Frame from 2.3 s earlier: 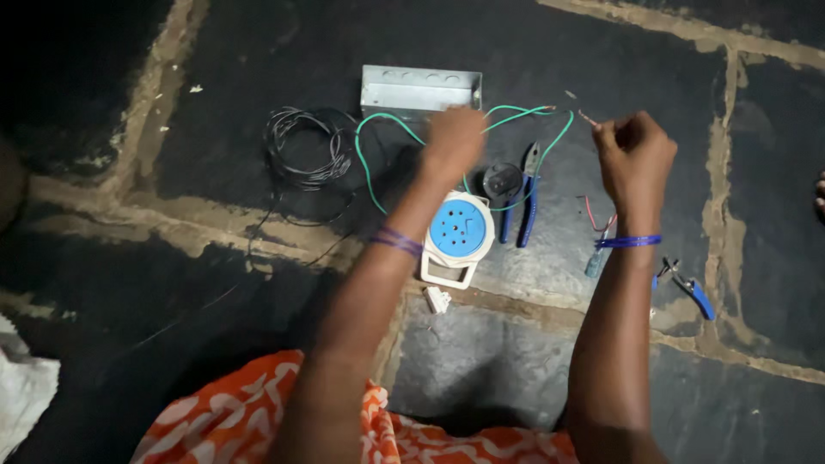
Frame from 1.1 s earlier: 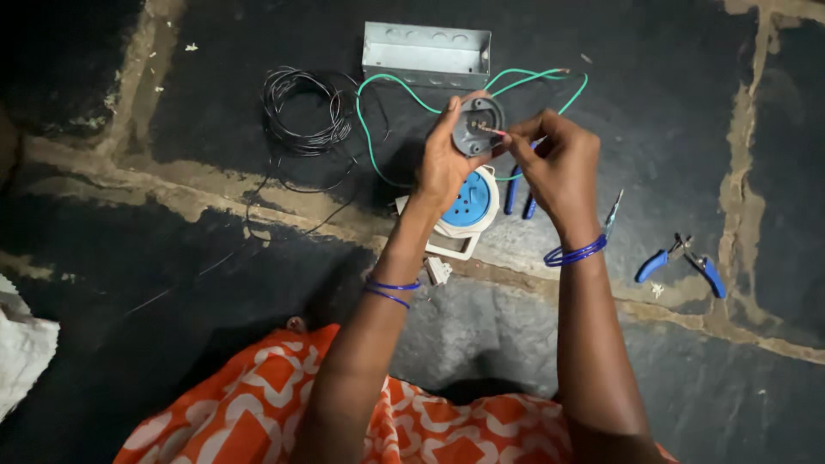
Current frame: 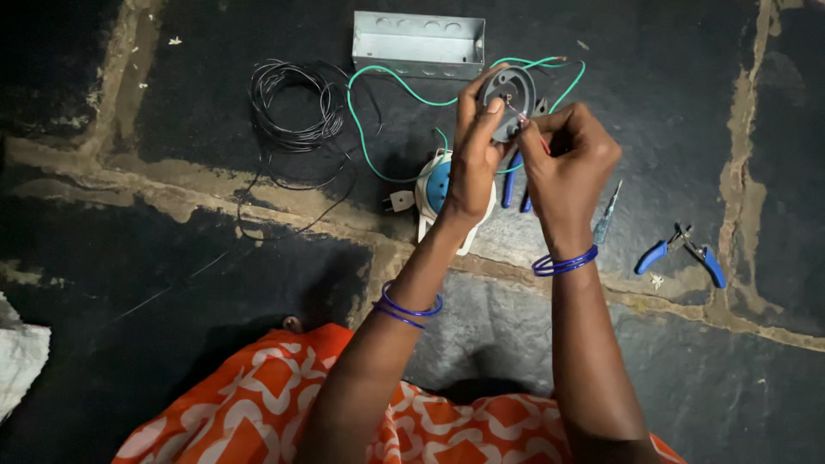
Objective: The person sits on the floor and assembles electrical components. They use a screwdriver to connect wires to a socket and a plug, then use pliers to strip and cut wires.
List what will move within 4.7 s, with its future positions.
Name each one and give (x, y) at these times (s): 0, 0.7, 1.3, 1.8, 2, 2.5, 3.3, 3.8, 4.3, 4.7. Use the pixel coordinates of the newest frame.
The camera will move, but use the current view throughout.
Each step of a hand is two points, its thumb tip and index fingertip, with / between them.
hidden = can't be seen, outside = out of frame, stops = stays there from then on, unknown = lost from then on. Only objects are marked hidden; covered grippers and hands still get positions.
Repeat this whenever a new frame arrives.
round gray lamp holder: (507, 102) (515, 103) (530, 100) (529, 100) (536, 97) (546, 104) (519, 125) (527, 137) (549, 124) (566, 121)
short red wire: (540, 142) (530, 116) (537, 117) (535, 112) (539, 112) (548, 111) (523, 191) (524, 199) (547, 194) (565, 200)
tiny metal screw: (595, 173) (595, 173) (595, 173) (595, 173) (595, 173) (595, 173) (595, 173) (589, 145) (584, 117) (569, 123)
left hand: (490, 104)/(501, 68) (503, 107)/(511, 68) (512, 102)/(525, 67) (521, 127)/(523, 74) (526, 124)/(530, 75) (528, 129)/(542, 78) (526, 146)/(521, 103) (532, 161)/(528, 118) (562, 156)/(551, 100) (575, 156)/(563, 87)
right hand: (530, 119)/(542, 135) (537, 118)/(544, 130) (544, 117)/(553, 129) (542, 117)/(551, 122) (547, 112)/(554, 119) (556, 111)/(564, 120) (602, 162)/(603, 155) (598, 158)/(597, 156) (584, 112)/(591, 104) (573, 126)/(580, 110)

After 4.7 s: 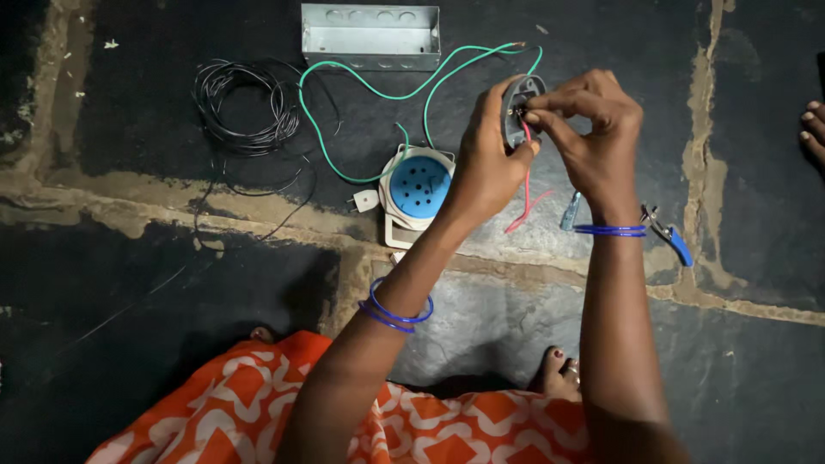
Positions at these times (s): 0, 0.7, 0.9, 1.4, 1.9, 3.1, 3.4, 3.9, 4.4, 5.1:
short red wire: (527, 187) (528, 210) (529, 209) (531, 200) (525, 189) (521, 195) (522, 195) (526, 199) (529, 199) (533, 201)
clear blue tester screwdriver: (571, 209) (571, 209) (571, 209) (571, 209) (571, 209) (679, 76) (653, 78) (628, 82) stops
left hand: (533, 144)/(517, 77) (538, 147)/(534, 71) (535, 146)/(535, 70) (537, 140)/(528, 69) (534, 146)/(518, 82) (531, 150)/(514, 97) (534, 152)/(519, 96) (537, 155)/(524, 96) (543, 153)/(530, 94) (549, 154)/(531, 95)
right hand: (529, 114)/(534, 99) (543, 114)/(552, 110) (543, 111)/(553, 112) (536, 112)/(538, 101) (639, 94)/(632, 105) (693, 68)/(724, 32) (643, 76)/(689, 32) (617, 72)/(659, 29) (619, 68)/(659, 36) (604, 69)/(654, 43)

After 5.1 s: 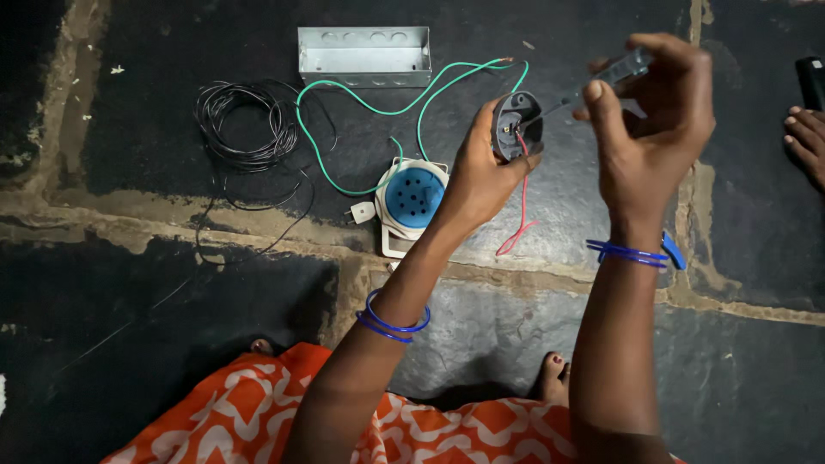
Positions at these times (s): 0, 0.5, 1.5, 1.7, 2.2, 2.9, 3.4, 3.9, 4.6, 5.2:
round gray lamp holder: (517, 126) (514, 128) (507, 126) (507, 126) (506, 132) (486, 163) (479, 187) (478, 186) (490, 149) (501, 143)
short red wire: (525, 204) (521, 204) (512, 198) (513, 201) (514, 207) (495, 241) (465, 272) (465, 267) (489, 220) (504, 213)
clear blue tester screwdriver: (597, 84) (589, 92) hidden hidden (648, 155) (613, 181) (577, 197) (574, 201) (581, 143) (557, 146)
tiny metal screw: hidden hidden hidden hidden hidden hidden hidden hidden (536, 127) (507, 148)
left hand: (538, 157)/(519, 98) (537, 155)/(519, 99) (522, 160)/(508, 95) (523, 160)/(510, 96) (525, 163)/(511, 101) (504, 202)/(511, 166) (491, 228)/(502, 200) (491, 231)/(501, 200) (506, 183)/(504, 144) (518, 177)/(515, 130)
right hand: (586, 71)/(634, 44) (620, 76)/(628, 46) (662, 64)/(636, 59) (532, 142)/(524, 129) (528, 154)/(510, 141) (513, 192)/(501, 179) (490, 217)/(492, 208) (490, 215)/(488, 208) (542, 125)/(542, 120) (517, 150)/(520, 141)

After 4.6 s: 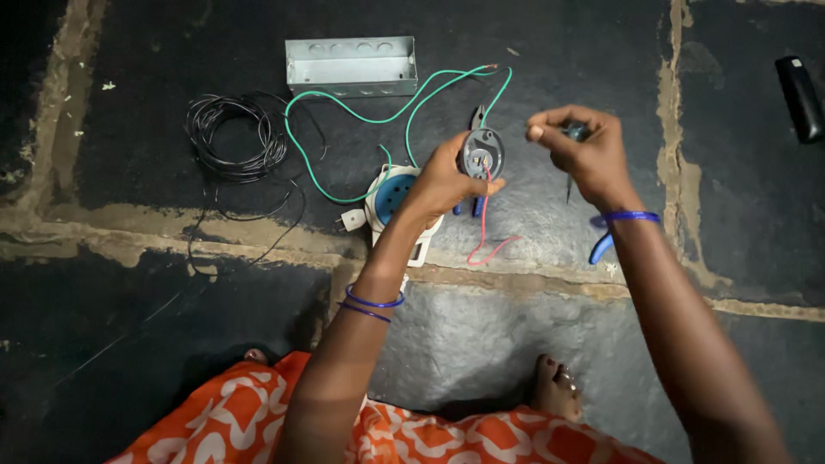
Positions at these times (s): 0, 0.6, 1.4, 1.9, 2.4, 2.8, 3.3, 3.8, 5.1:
round gray lamp holder: (482, 155) (493, 149) (504, 151) (503, 151) (497, 144) (502, 144) stops
short red wire: (483, 226) (498, 218) (502, 221) (506, 221) stops
clear blue tester screwdriver: (572, 148) (548, 151) (537, 163) (537, 160) (560, 144) (556, 149) (547, 156) (616, 175) (540, 156)
tiny metal screw: (527, 133) (499, 154) hidden hidden (515, 143) (504, 149) hidden hidden hidden
left hand: (499, 188)/(496, 150) (511, 183)/(507, 136) (511, 180)/(506, 121) (516, 180)/(506, 121) (516, 175)/(507, 125) (516, 178)/(504, 119) (518, 177)/(507, 114) stops
right hand: (533, 130)/(533, 125) (509, 156)/(512, 146) (507, 159)/(518, 151) (521, 159)/(518, 147) (521, 146)/(523, 134) (514, 150)/(518, 139) (519, 152)/(518, 140) (520, 153)/(523, 148) (512, 150)/(519, 140)

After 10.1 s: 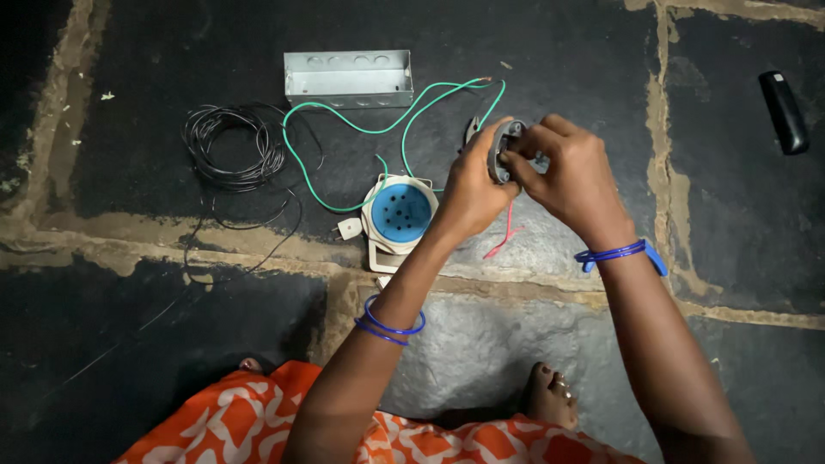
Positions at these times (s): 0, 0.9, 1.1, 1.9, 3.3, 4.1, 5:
clear blue tester screwdriver: (541, 162) (607, 109) (604, 107) (579, 115) (572, 122) (565, 123) hidden
left hand: (516, 182)/(508, 118) (523, 184)/(514, 138) (526, 182)/(515, 139) (526, 180)/(514, 130) stops
right hand: (513, 158)/(521, 149) (629, 89)/(636, 64) (628, 92)/(637, 48) (593, 108)/(613, 89) (580, 117)/(596, 96) (570, 121)/(587, 103) (565, 134)/(562, 127)

